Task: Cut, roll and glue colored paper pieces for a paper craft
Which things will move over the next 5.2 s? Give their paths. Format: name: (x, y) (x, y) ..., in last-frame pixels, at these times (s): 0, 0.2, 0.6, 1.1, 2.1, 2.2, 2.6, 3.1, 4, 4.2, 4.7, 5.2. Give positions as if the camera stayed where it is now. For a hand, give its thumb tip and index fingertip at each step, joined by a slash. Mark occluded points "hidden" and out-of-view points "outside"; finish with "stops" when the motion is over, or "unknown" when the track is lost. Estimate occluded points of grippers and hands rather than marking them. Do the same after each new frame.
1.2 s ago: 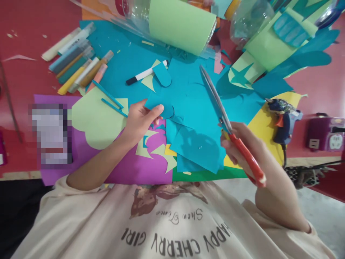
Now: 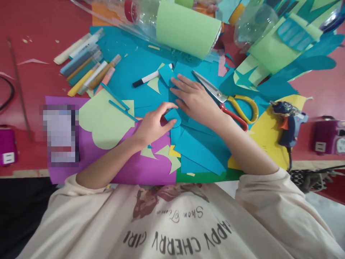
dark blue hot glue gun: (291, 120) (291, 120) (291, 120) (291, 120) (291, 120) (291, 120) (291, 120) (291, 118) (206, 106) (207, 103) (202, 107) (202, 106)
rounded teal paper piece: (172, 117) (172, 117) (178, 126) stops
rounded teal paper piece: (168, 76) (169, 76) (199, 89) (191, 109) (180, 100) (179, 100) (176, 97) (176, 98) (169, 94) (167, 93) stops
left hand: (174, 121)/(176, 110) (175, 120)/(177, 110) (171, 111)/(174, 101) (178, 122)/(183, 116) (176, 124)/(183, 111) (176, 124)/(183, 111) (175, 121)/(181, 106) (176, 122)/(181, 104) (176, 117)/(175, 96) (175, 117)/(173, 94) (176, 120)/(176, 96) (176, 121)/(175, 96)
right hand: (176, 101)/(166, 93) (177, 101)/(168, 91) (202, 91)/(203, 90) (182, 114)/(182, 103) (189, 105)/(187, 103) (191, 104)/(188, 102) (225, 110)/(221, 104) (279, 135)/(291, 135) (207, 114)/(210, 118) (207, 106)/(209, 113) (200, 110)/(206, 119) (202, 111)/(206, 117)

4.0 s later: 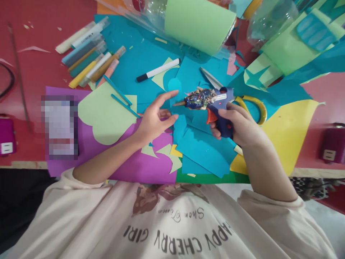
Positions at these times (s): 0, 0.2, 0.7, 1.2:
right hand: (213, 113)/(216, 118) (215, 105)/(215, 113) (207, 109)/(212, 119) (209, 110)/(212, 117)

